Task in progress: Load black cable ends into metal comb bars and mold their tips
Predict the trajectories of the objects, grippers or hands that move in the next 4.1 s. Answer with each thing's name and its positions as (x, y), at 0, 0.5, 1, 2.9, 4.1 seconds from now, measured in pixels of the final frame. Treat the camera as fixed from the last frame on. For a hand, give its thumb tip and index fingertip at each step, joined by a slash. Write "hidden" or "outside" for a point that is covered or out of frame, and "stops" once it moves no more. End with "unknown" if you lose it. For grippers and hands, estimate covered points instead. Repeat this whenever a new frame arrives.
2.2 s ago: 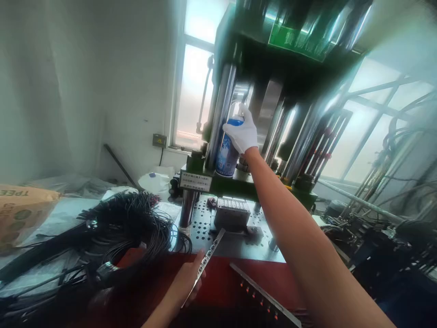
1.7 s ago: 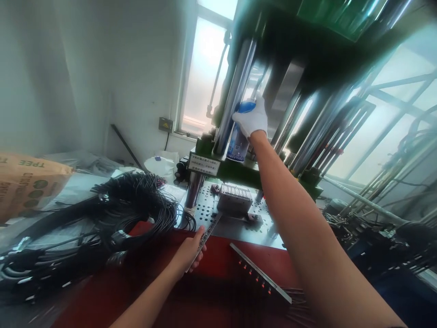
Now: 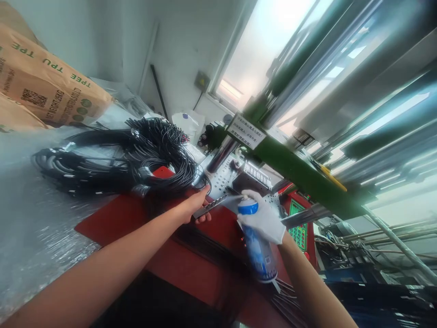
blue aerosol spray can: (257, 241) (259, 238) (269, 241) (309, 109) (312, 102)
metal comb bar: (208, 209) (214, 205) (219, 203) (235, 202) (261, 209)
metal comb bar: (260, 254) (260, 254) (260, 254) (260, 254) (262, 236)
left hand: (211, 185)/(211, 208) (219, 195)/(210, 217) (219, 196)/(212, 211) (227, 208)/(222, 205) (247, 216)/(243, 214)
right hand: (243, 217)/(244, 195) (243, 219)/(243, 197) (255, 217)/(259, 194) (328, 97)/(348, 86) (279, 264)/(280, 266)

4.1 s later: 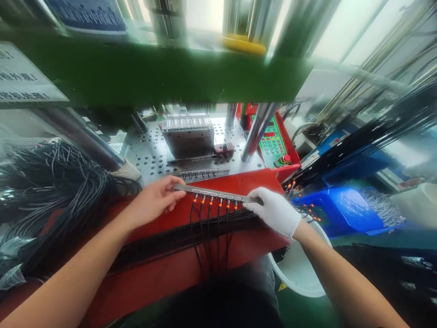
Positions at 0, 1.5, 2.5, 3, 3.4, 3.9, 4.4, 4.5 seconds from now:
metal comb bar: (217, 194) hidden (183, 124) (183, 124) (183, 124) (188, 125) stops
small bunch of black cables with orange tips: (212, 239) hidden (197, 152) (197, 152) (197, 152) (205, 180) stops

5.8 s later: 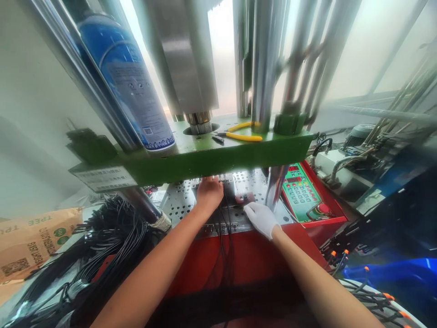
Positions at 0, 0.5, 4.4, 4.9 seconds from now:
small bunch of black cables with orange tips: (226, 237) (226, 238) (240, 249) (240, 249)

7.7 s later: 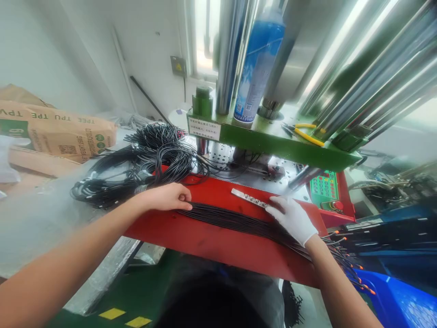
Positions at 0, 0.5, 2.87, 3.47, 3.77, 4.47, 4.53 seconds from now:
small bunch of black cables with orange tips: (229, 215) (226, 202) (276, 204) (300, 244) (306, 269) (282, 250) (283, 248)
left hand: (193, 207)/(188, 206) (197, 194)/(190, 200) (247, 202)/(237, 200) (284, 261)/(263, 261) (297, 316)/(281, 300) (292, 257)/(288, 267) (292, 254)/(289, 264)
right hand: (269, 208)/(270, 199) (237, 223)/(228, 218) (371, 221)/(356, 225) (338, 230)/(318, 233) (362, 237)/(335, 236) (327, 218)/(316, 198) (332, 216)/(318, 197)

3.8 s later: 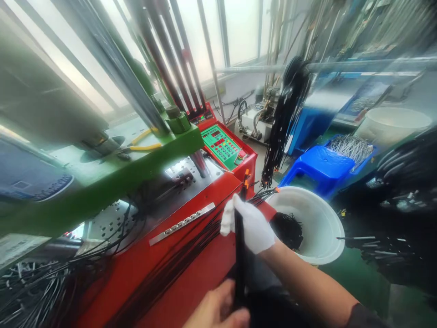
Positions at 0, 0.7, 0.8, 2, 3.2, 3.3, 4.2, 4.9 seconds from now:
metal comb bar: (182, 224) (182, 224) (182, 224) (182, 224) (181, 222) (179, 222) (171, 224) (169, 225)
small bunch of black cables with orange tips: (240, 251) (210, 265) (210, 262) (182, 290) (174, 289) (175, 291) (182, 285) (179, 289)
left hand: (248, 309)/(245, 297) (212, 270)/(222, 274) (211, 268)/(221, 271) (189, 269)/(198, 282) (169, 263)/(182, 265) (177, 267)/(181, 269) (194, 263)/(193, 271) (187, 263)/(185, 268)
right hand: (238, 194)/(228, 210) (199, 218)/(198, 197) (201, 212)/(194, 197) (171, 268)/(156, 263) (186, 226)/(181, 226) (182, 231)/(176, 221) (180, 239)/(169, 222) (180, 240)/(165, 228)

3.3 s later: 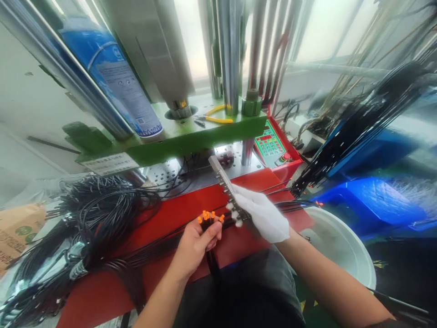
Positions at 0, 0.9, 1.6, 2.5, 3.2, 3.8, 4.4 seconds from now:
metal comb bar: (229, 189) (221, 187) (222, 187) (227, 191) (219, 191) (214, 191) (220, 192)
left hand: (220, 223)/(220, 226) (234, 226)/(231, 232) (229, 223)/(224, 227) (217, 216)/(222, 218) (218, 217)/(218, 224) (220, 224)/(216, 229) (220, 218)/(225, 221)
right hand: (236, 195)/(225, 186) (232, 201)/(222, 185) (234, 201)/(221, 187) (239, 200)/(227, 188) (234, 204)/(221, 191) (232, 207)/(218, 193) (230, 214)/(220, 194)

